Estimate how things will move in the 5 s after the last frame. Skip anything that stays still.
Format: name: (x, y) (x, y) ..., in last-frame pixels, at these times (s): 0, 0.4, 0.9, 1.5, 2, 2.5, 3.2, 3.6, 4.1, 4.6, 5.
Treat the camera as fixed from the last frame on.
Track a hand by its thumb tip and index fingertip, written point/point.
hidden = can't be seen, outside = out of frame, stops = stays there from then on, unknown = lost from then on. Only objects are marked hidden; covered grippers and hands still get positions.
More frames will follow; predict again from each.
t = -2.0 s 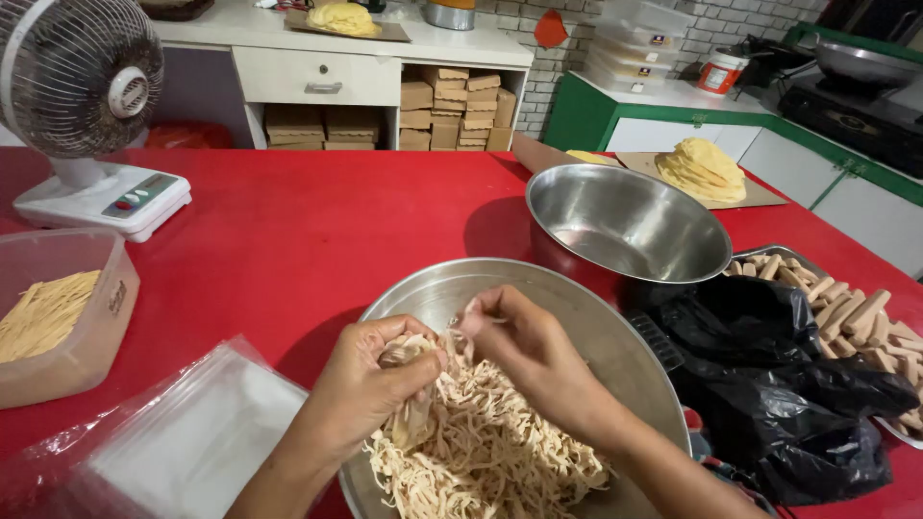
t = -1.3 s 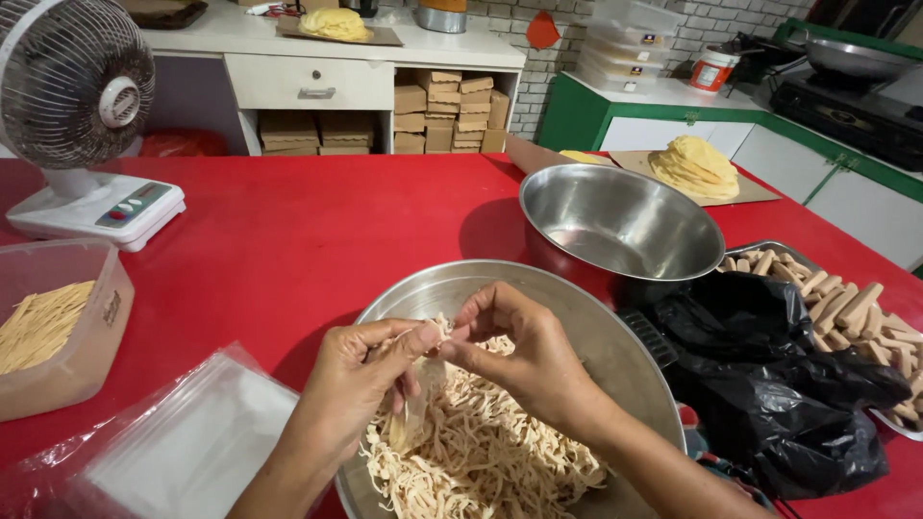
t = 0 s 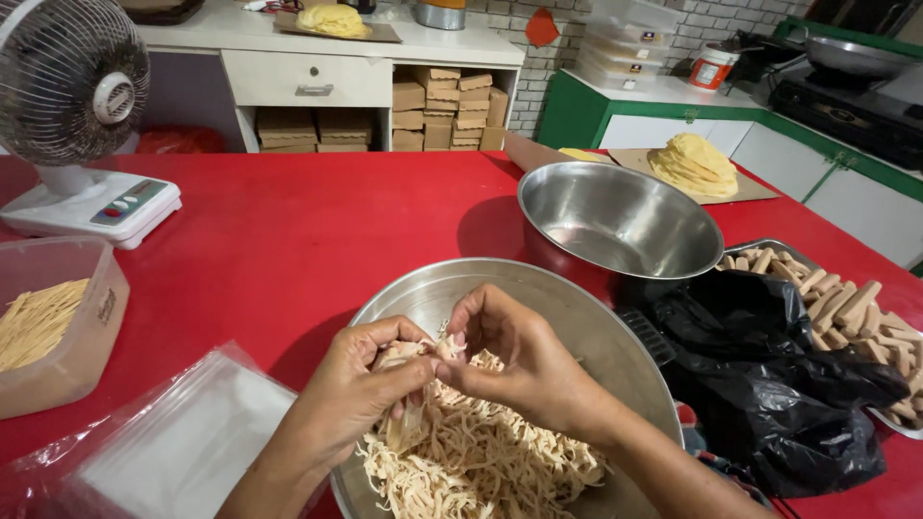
piece of cooked chicken: (411, 383) (408, 388) (411, 381) (408, 380) (406, 384) (407, 394) (399, 411) (400, 406) (375, 420) (403, 410) (428, 378)
left hand: (445, 366)/(442, 360) (442, 360)/(435, 355) (437, 362)/(428, 359) (438, 355)/(431, 356) (436, 360)/(431, 355) (444, 356)/(435, 359) (444, 372)/(436, 370) (439, 352)/(447, 349) (391, 305)/(396, 319) (430, 352)/(429, 340) (419, 349)/(424, 354)
right hand: (436, 371)/(454, 338) (472, 312)/(468, 309) (468, 324)/(471, 310) (455, 337)/(454, 331) (485, 298)/(495, 311) (450, 345)/(462, 329) (476, 339)/(472, 340) (442, 348)/(444, 332) (374, 451)/(390, 404) (422, 436)/(399, 415) (419, 475)/(392, 476)

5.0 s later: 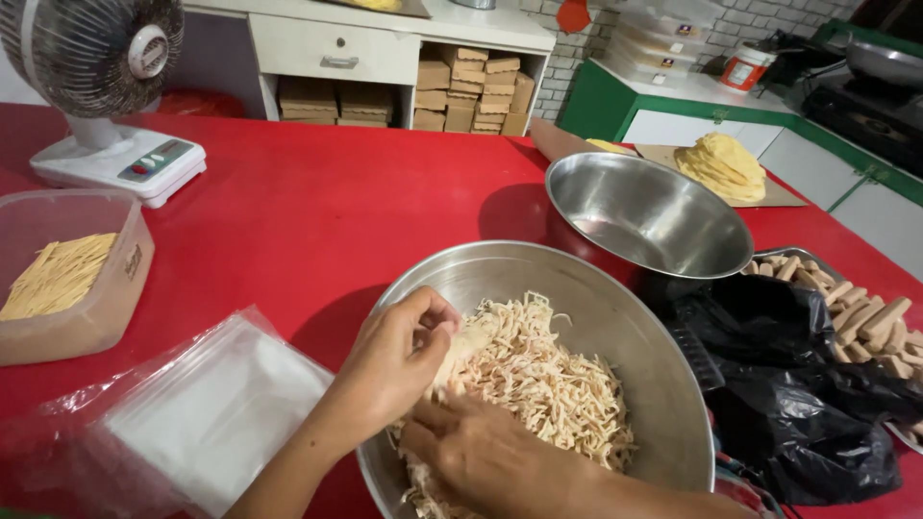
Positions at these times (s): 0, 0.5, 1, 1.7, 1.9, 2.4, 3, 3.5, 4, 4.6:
piece of cooked chicken: (456, 355) (448, 334) (453, 336) (438, 342) (442, 340) (432, 355) (438, 356) (438, 356) (449, 373) (460, 342)
left hand: (449, 326)/(454, 331) (481, 328)/(433, 293) (475, 334)/(490, 339) (443, 310)/(453, 314) (479, 332)/(442, 327) (467, 334)/(456, 341) (479, 330)/(470, 341) (465, 316)/(470, 327) (481, 323)/(480, 292) (477, 330)/(473, 317)
right hand: (438, 449)/(412, 447) (474, 345)/(485, 329) (477, 332)/(488, 334) (530, 274)/(529, 276) (493, 309)/(505, 293) (519, 289)/(525, 277) (491, 331)/(493, 314) (480, 329)/(485, 322) (472, 344)/(468, 337) (486, 328)/(491, 304)

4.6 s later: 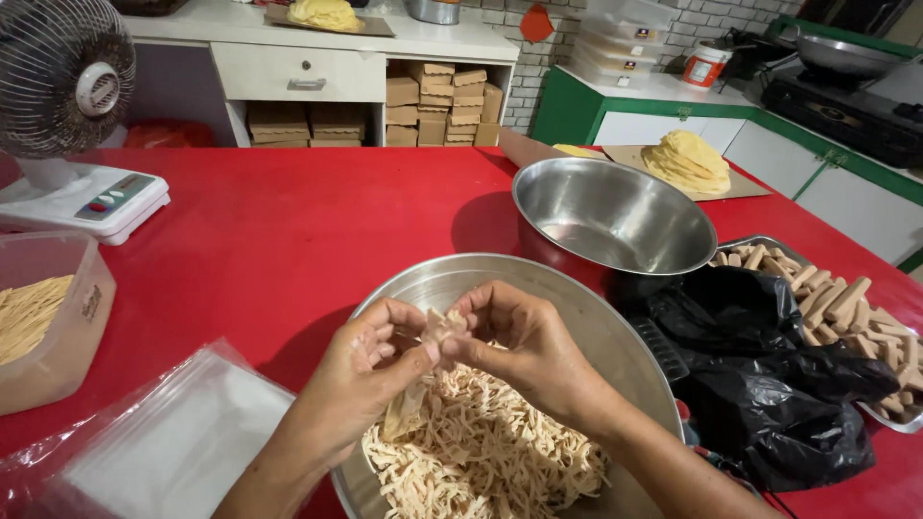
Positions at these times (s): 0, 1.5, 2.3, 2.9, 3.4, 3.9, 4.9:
piece of cooked chicken: (423, 363) (406, 383) (407, 382) (402, 381) (409, 386) stops
left hand: (441, 349)/(437, 336) (452, 362)/(437, 368) (452, 354)/(443, 356) (446, 354)/(431, 349) (443, 353)/(436, 361) (453, 367)/(435, 382) (426, 336)/(457, 315)
right hand: (446, 348)/(451, 323) (451, 348)/(472, 331) (455, 343)/(472, 315) (490, 307)/(479, 311) (451, 344)/(459, 343) (461, 350)/(473, 341) (421, 381)/(435, 364)

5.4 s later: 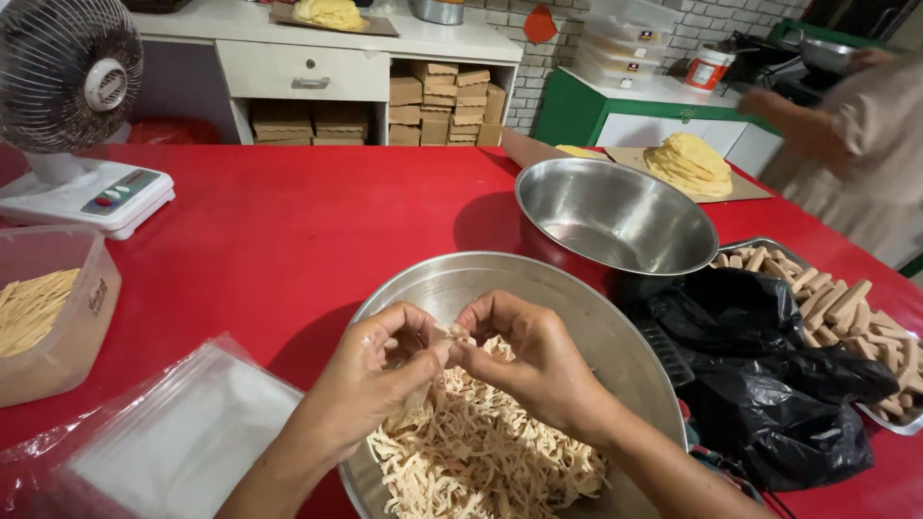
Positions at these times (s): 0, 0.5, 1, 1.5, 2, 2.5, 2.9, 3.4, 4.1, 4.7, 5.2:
piece of cooked chicken: (430, 360) (414, 347) (416, 360) (430, 361) (400, 389) (403, 408) (406, 401) (374, 383) (376, 395) stops
left hand: (458, 348)/(444, 352) (426, 336)/(434, 312) (460, 359)/(455, 362) (450, 386)/(449, 395) (388, 441)/(369, 449) (443, 420)/(450, 409) (459, 406)/(433, 410) (415, 387)/(407, 375) (415, 394)/(399, 416) (411, 396)/(395, 420) (413, 385)/(399, 402)
right hand: (451, 350)/(461, 338) (498, 301)/(503, 299) (471, 328)/(484, 312) (478, 350)/(477, 327) (516, 374)/(515, 358) (466, 415)/(475, 391) (456, 398)/(470, 371) (463, 317)/(460, 296) (421, 402)/(425, 395) (425, 393)/(433, 390) (414, 402)/(426, 397)

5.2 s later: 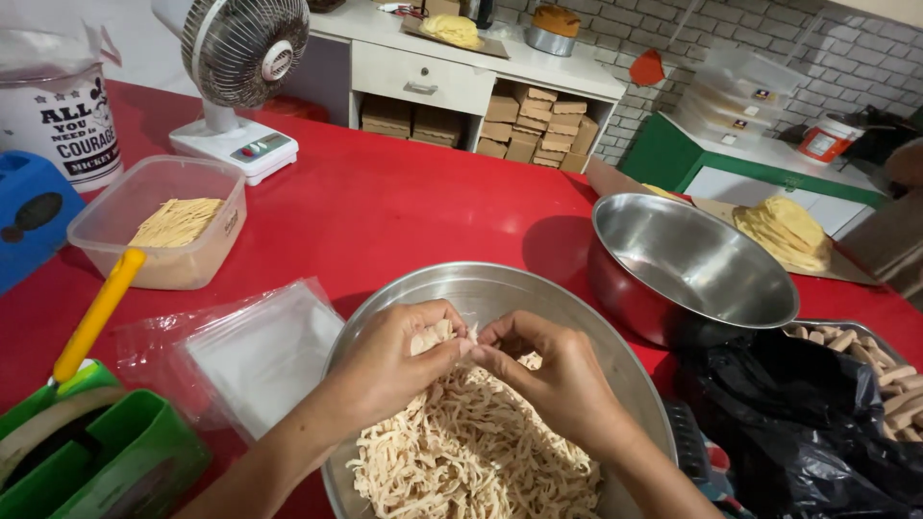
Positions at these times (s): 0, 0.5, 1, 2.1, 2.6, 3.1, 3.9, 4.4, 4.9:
piece of cooked chicken: (436, 340) (438, 338) (451, 337) (460, 347) (428, 346) (472, 351) (478, 346) stops
left hand: (472, 342)/(457, 354) (457, 346)/(455, 351) (461, 347)/(484, 325) (479, 366)/(474, 362) (445, 318)/(454, 312) (491, 366)/(483, 372) (486, 356)/(475, 354) (487, 352)/(473, 351) (481, 364)/(477, 354)
right hand: (471, 355)/(480, 355) (524, 324)/(530, 328) (506, 343)/(497, 339) (496, 346)/(497, 359) (557, 294)/(554, 310) (500, 331)/(498, 338) (515, 342)/(532, 304) (488, 359)/(507, 324) (498, 347)/(512, 328)

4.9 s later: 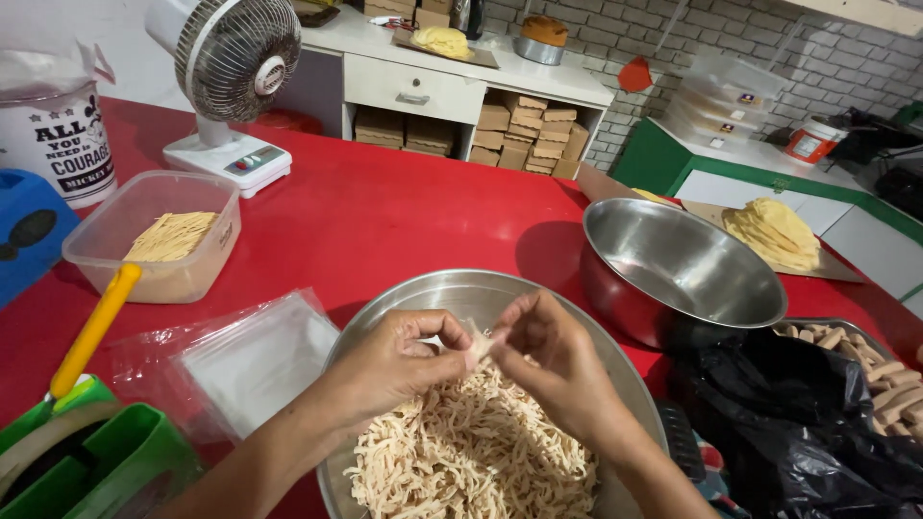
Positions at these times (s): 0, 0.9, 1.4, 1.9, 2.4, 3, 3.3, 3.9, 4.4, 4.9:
piece of cooked chicken: (475, 349) (438, 352) (454, 371) (459, 354) (445, 355) (451, 386) (470, 358) (481, 349) (463, 344) (487, 350)
left hand: (475, 368)/(471, 359) (482, 359)/(486, 365) (481, 377)/(477, 391) (483, 369)/(483, 324) (467, 373)/(490, 321) (476, 311)/(491, 322) (470, 335)/(468, 358) (477, 375)/(476, 368) (460, 354)/(461, 347) (476, 371)/(475, 362)
right hand: (491, 351)/(504, 332) (527, 316)/(531, 320) (547, 298)/(548, 306) (479, 365)/(488, 341) (538, 335)/(533, 322) (463, 394)/(464, 372) (478, 350)/(483, 360) (489, 356)/(496, 366) (526, 318)/(528, 323) (481, 366)/(497, 349)

